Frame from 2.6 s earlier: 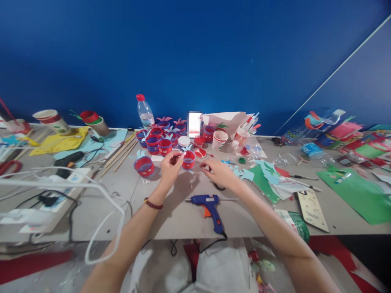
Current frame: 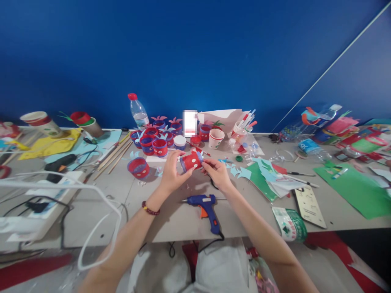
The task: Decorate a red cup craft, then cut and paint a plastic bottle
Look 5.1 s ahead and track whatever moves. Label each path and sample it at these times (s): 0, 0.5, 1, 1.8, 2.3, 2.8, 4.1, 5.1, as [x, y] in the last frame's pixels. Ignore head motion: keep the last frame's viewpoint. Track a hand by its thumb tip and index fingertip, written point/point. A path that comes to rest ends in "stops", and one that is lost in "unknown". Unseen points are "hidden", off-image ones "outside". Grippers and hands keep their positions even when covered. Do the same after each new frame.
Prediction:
left hand: [192, 167]/[186, 155] [195, 169]/[186, 154] [196, 170]/[185, 154] [197, 172]/[188, 154] [197, 173]/[188, 156] [197, 174]/[188, 158] [194, 171]/[188, 155] [192, 174]/[189, 157]
right hand: [201, 163]/[201, 163] [199, 166]/[198, 165] [199, 167]/[198, 166] [195, 175]/[194, 172] [199, 177]/[196, 174] [202, 179]/[197, 176] [194, 172]/[196, 175] [193, 172]/[196, 175]

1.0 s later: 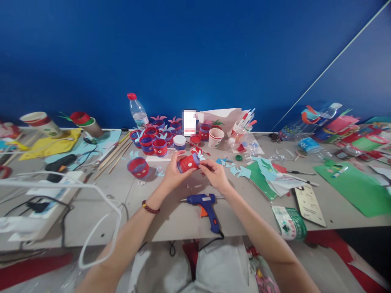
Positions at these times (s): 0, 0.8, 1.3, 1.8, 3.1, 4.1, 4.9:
right hand: [199, 166]/[197, 165] [195, 175]/[194, 172] [199, 177]/[195, 173] [202, 178]/[197, 175] [194, 171]/[196, 174] stops

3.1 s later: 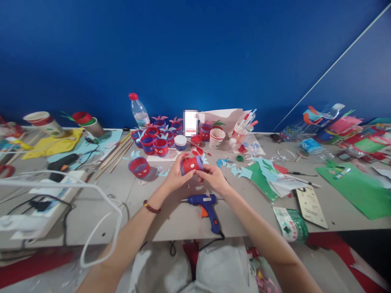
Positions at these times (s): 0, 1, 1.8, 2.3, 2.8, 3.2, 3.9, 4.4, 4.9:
left hand: [195, 170]/[189, 155] [192, 174]/[190, 157] [193, 173]/[190, 156] [191, 174]/[190, 158] [194, 173]/[192, 158] [194, 172]/[192, 161] stops
right hand: [195, 171]/[196, 175] [194, 172]/[196, 175] [195, 171]/[197, 176] [193, 173]/[196, 177] [195, 171]/[195, 175] [194, 171]/[197, 165] stops

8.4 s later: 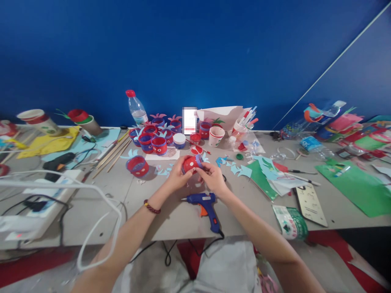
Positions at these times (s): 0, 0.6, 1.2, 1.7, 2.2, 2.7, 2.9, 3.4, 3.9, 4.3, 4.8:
left hand: [193, 169]/[192, 158] [194, 169]/[192, 158] [195, 168]/[191, 157] [195, 168]/[192, 158] [195, 167]/[193, 158] [193, 166]/[192, 163] [193, 166]/[194, 166] [193, 169]/[195, 170] [185, 161]/[185, 161] [193, 168]/[195, 166] [193, 170]/[195, 170]

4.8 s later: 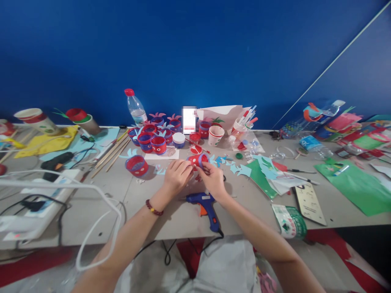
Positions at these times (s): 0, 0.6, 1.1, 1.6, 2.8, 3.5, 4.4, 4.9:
red cup craft with blue trim: [196, 161] [195, 163] [192, 165] [192, 166] [190, 164] [190, 165] [187, 160] [190, 163]
light blue paper spout cutout: [211, 157] [209, 158] [201, 154] [200, 155] [199, 155] [199, 156] [195, 150] [198, 151]
left hand: [193, 170]/[195, 169] [188, 163]/[188, 163] [195, 171]/[194, 154] [195, 171]/[194, 156] [193, 169]/[192, 156] [194, 168]/[192, 157] [190, 164]/[188, 153] [193, 168]/[192, 155]
right hand: [196, 167]/[196, 167] [195, 166]/[196, 165] [199, 164]/[199, 162] [197, 166]/[199, 163] [200, 166]/[197, 166] [200, 167]/[198, 167] [206, 159]/[203, 158] [197, 165]/[201, 162]

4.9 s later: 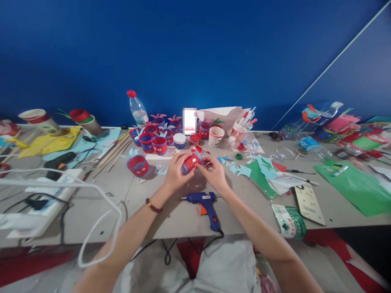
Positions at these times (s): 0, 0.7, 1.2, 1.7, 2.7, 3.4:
blue hot glue gun: [206, 203] [206, 203] [206, 203] [206, 203] [205, 203] [227, 192]
light blue paper spout cutout: [199, 151] [199, 151] [208, 152] [197, 150] stops
left hand: [194, 168]/[192, 155] [192, 166]/[191, 155] [176, 155]/[178, 155] [168, 150]/[172, 156] [175, 154]/[178, 157] [213, 216]/[211, 217]
right hand: [198, 165]/[202, 162] [201, 164]/[201, 164] [205, 161]/[204, 161] [200, 167]/[194, 164] [206, 217]/[215, 217] [217, 206]/[217, 202]

